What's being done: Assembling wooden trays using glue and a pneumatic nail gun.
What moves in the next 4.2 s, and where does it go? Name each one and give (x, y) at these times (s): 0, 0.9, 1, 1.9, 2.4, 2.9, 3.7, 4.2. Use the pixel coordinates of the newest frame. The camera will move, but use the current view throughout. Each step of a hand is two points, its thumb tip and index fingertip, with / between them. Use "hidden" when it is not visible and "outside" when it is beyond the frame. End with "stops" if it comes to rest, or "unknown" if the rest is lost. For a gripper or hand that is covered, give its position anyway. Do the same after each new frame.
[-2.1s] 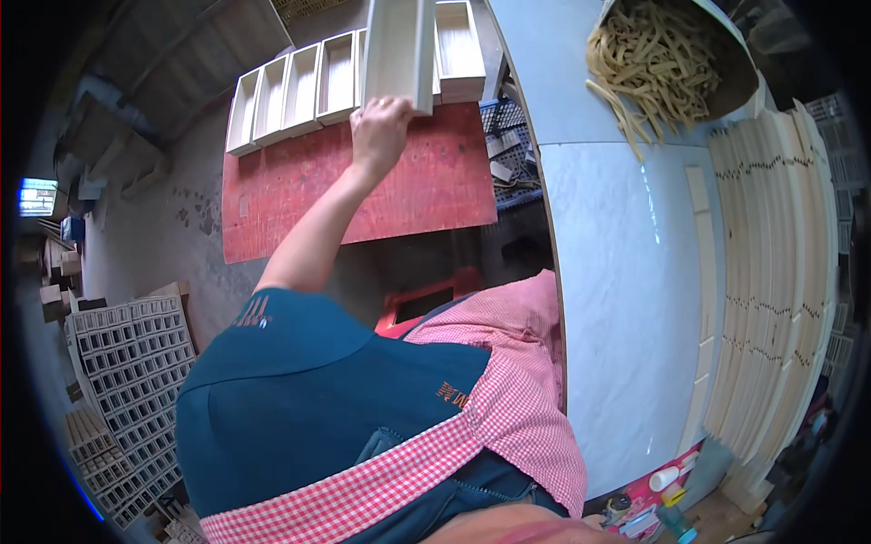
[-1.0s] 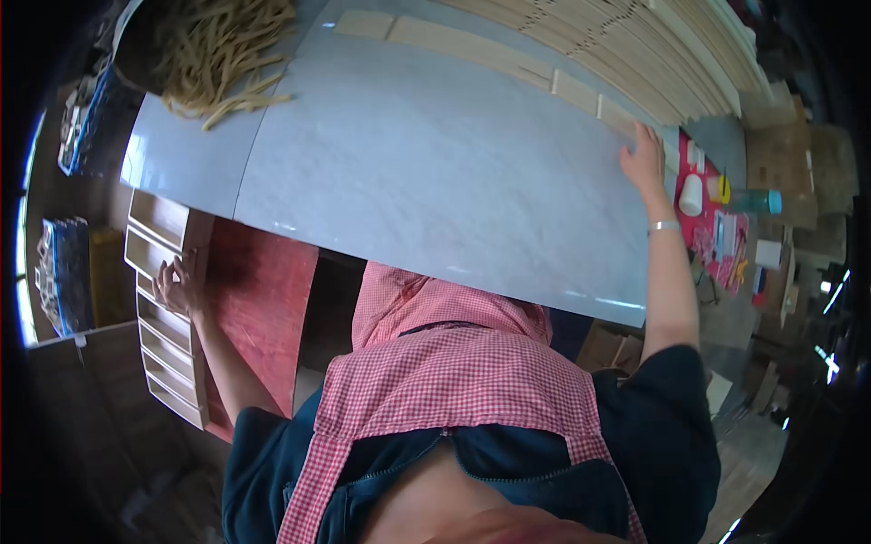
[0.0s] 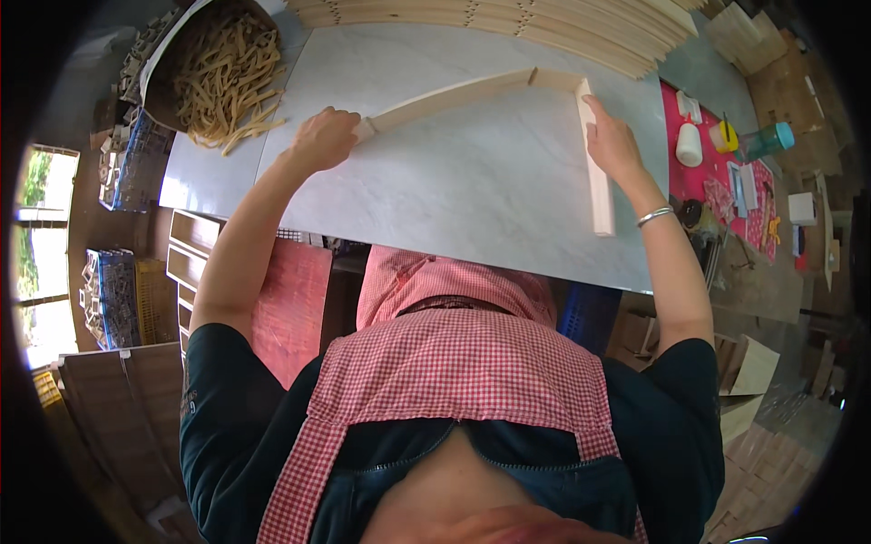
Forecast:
folding wooden tray frame: (504, 87) (460, 149) (460, 150) (444, 152) (415, 174) (459, 163) (478, 159) (476, 167)
tan rubber band: hidden hidden hidden hidden (273, 126) (420, 83) (414, 141) (458, 153)
left hand: (339, 137)/(345, 126) (394, 132)/(379, 127) (397, 136)/(376, 126) (403, 199)/(385, 136) (407, 207)/(396, 144) (398, 209)/(384, 137) (399, 207)/(383, 140) (390, 212)/(376, 144)
right hand: (594, 132)/(588, 106) (482, 177)/(495, 167) (482, 177)/(495, 167) (415, 200)/(388, 192) (291, 122)/(293, 112) (416, 38)/(418, 46) (393, 205)/(408, 200) (594, 202)/(595, 174)

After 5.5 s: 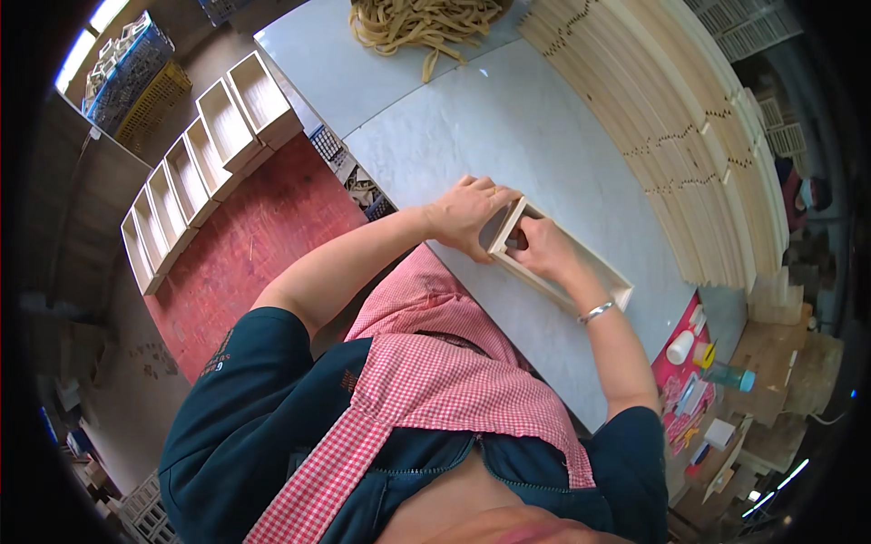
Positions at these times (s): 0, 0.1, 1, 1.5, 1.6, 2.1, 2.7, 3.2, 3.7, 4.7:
folding wooden tray frame: (563, 256) (564, 258) (564, 265) (561, 267) (561, 266) (559, 268) (558, 269) (577, 264) (577, 262) (581, 258)
tan rubber band: (501, 231) (504, 232) (504, 224) (501, 229) (499, 227) (493, 230) hidden hidden hidden (542, 204)
white glue bottle with red nozzle: (680, 347) (680, 347) (680, 347) (680, 347) (680, 347) (680, 347) (680, 347) (680, 347) (682, 342) (582, 286)
left hand: (485, 254)/(517, 198) (487, 257)/(518, 201) (490, 234)/(495, 223) (486, 245)/(488, 251) (481, 248)/(482, 253) (487, 248)/(486, 231) (488, 249)/(486, 226) (535, 169)/(533, 181) (464, 182)/(455, 206) (515, 239)/(522, 215)
right hand: (513, 249)/(514, 245) (512, 244)/(515, 241) (506, 247)/(514, 257) (500, 251)/(505, 260) (499, 252)/(504, 260) (507, 248)/(508, 249) (625, 331)/(618, 321) (648, 307)/(639, 302) (670, 334)/(678, 350) (578, 300)/(604, 284)

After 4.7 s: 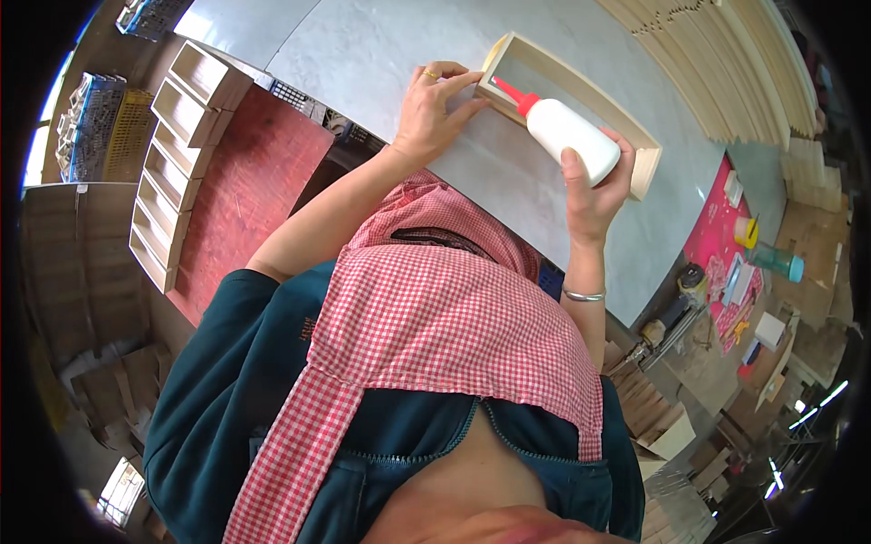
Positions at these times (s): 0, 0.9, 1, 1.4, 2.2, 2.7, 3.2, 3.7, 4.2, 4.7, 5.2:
folding wooden tray frame: (572, 112) (567, 118) (568, 117) (550, 103) (565, 115) (566, 114) (570, 112) stops
white glue bottle with red nozzle: (566, 135) (572, 88) (574, 86) (608, 119) (676, 203) (674, 229) (634, 232) (547, 159) (606, 216) (646, 265) (658, 259)
left hand: (479, 102)/(480, 74) (475, 102)/(479, 79) (475, 102)/(478, 80) (473, 102)/(477, 78) (469, 99)/(471, 76) (468, 98)/(469, 74) (472, 95)/(474, 74) (472, 98)/(478, 76) (473, 97)/(477, 75) (467, 94)/(471, 72) (462, 92)/(463, 73)
right hand: (566, 153)/(600, 132) (556, 105)/(601, 85) (556, 104)/(603, 83) (589, 132)/(635, 119) (656, 204)/(696, 210) (655, 232)/(693, 238) (612, 238)/(657, 237) (526, 172)/(579, 157) (585, 221)/(633, 220) (628, 265)/(665, 274) (644, 259)/(671, 270)

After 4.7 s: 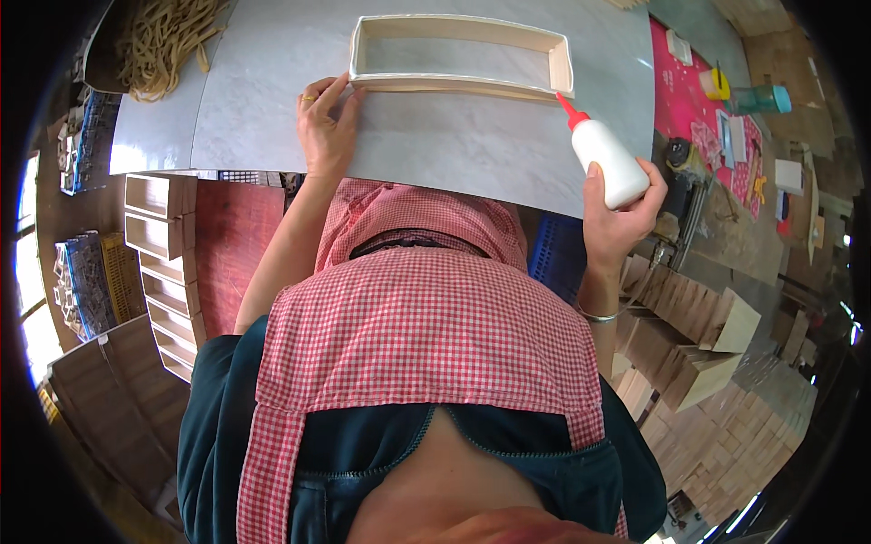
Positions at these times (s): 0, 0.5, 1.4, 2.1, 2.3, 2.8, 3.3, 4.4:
folding wooden tray frame: (461, 57) (460, 52) (478, 41) (448, 89) (439, 90) (448, 80) (464, 82) (442, 109)
white glue bottle with red nozzle: (606, 159) (619, 148) (676, 69) (670, 76) stops
flat wooden base panel: hidden hidden hidden hidden hidden hidden (737, 379) (448, 57)
left hand: (359, 94)/(352, 74) (355, 95)/(348, 78) (418, 83)/(422, 41) (427, 121)/(434, 114) (416, 127)/(427, 116) (418, 110)/(438, 69) (405, 106)/(412, 61) (317, 75)/(312, 63)
right hand: (592, 169)/(637, 159) (607, 155)/(645, 154) (664, 72)/(680, 82) (679, 120)/(683, 113) (691, 125)/(693, 133) (772, 288)/(773, 303) (730, 362)/(723, 383) (539, 106)/(536, 44)

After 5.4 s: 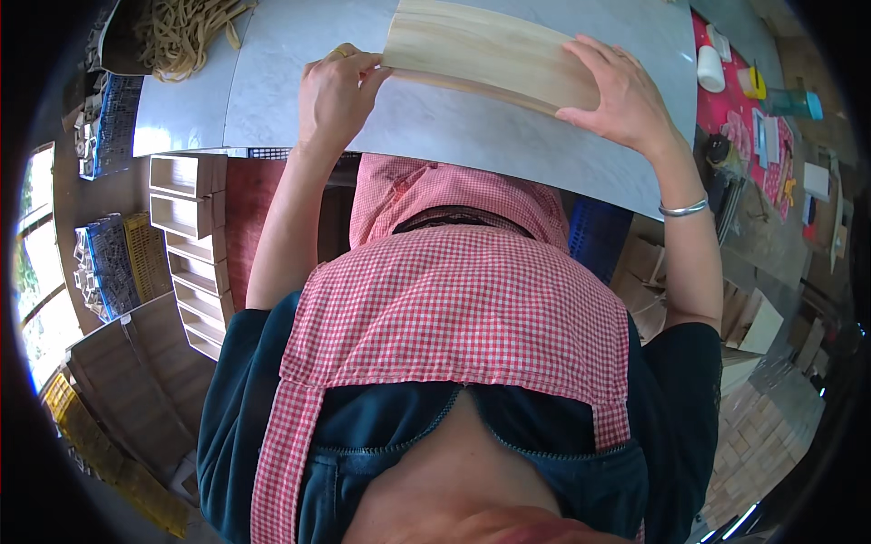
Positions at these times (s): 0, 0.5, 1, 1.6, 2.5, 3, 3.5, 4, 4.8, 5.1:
folding wooden tray frame: (483, 92) (495, 96) (495, 95) (506, 87) hidden hidden hidden hidden hidden hidden
flat wooden base panel: (490, 54) (504, 56) (508, 56) (515, 53) (495, 46) (484, 55) (501, 54) (492, 55) (495, 56) (499, 50)
left hand: (382, 68)/(375, 59) (378, 68)/(373, 61) (369, 70)/(362, 61) (374, 64)/(365, 51) (551, 103)/(549, 75) (550, 102)/(549, 72) (551, 99)/(549, 71) (551, 98)/(545, 71) (559, 101)/(547, 73) (569, 87)/(559, 64)
right hand: (573, 104)/(570, 43) (592, 96)/(600, 64) (605, 130)/(608, 129) (610, 95)/(612, 92) (592, 58)/(595, 55) (574, 53)/(577, 59) (588, 101)/(591, 116) (582, 115)/(584, 121) (598, 118)/(602, 122) (612, 112)/(613, 111)

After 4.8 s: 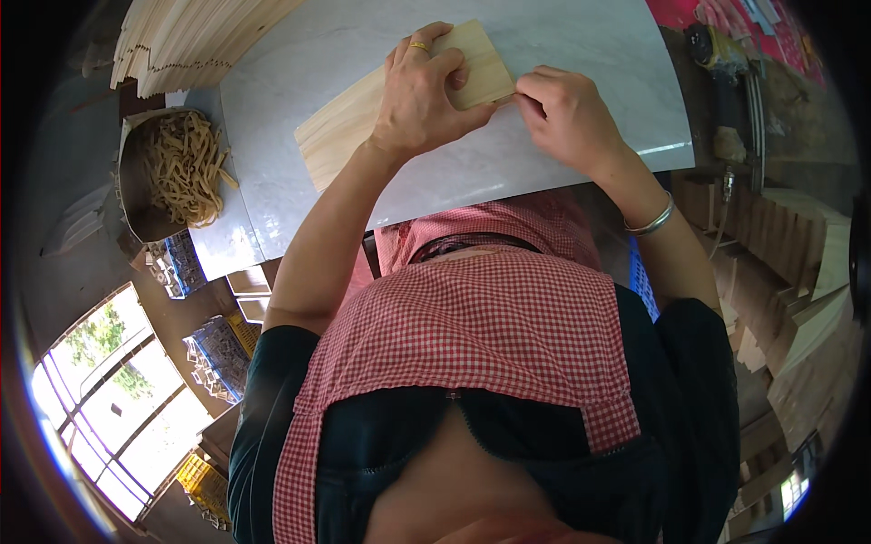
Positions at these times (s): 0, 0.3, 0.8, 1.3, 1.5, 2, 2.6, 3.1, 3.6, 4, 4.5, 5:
flat wooden base panel: (395, 109) (401, 96) (408, 97) (408, 95) (410, 95) (412, 96) (412, 97) (420, 98) (424, 97) (423, 97) (412, 86) (422, 76)
yellow pneumatic nail gun: (719, 75) (719, 75) (733, 72) (691, 61) (640, 61) (619, 62) (597, 21) (586, 7) outside outside (590, 11) (558, 38)
left hand: (485, 104)/(452, 89) (488, 84)/(457, 72) (505, 83)/(478, 40) (505, 76)/(481, 46) (506, 78)/(483, 49) (498, 73)/(475, 46) (497, 75)/(474, 46) (506, 79)/(481, 52) (506, 73)/(482, 35) (507, 81)/(473, 31) (369, 161)/(336, 92) (406, 134)/(369, 94)
right hand: (530, 98)/(533, 102) (545, 81)/(544, 79) (720, 102)/(748, 89) (683, 112)/(692, 114) (626, 113)/(642, 122) (599, 116)/(617, 125) (579, 73)/(600, 83) (573, 61)/(597, 69) (537, 14)/(573, 25) outside/(574, 6) (580, 68)/(605, 70) (550, 98)/(574, 96)

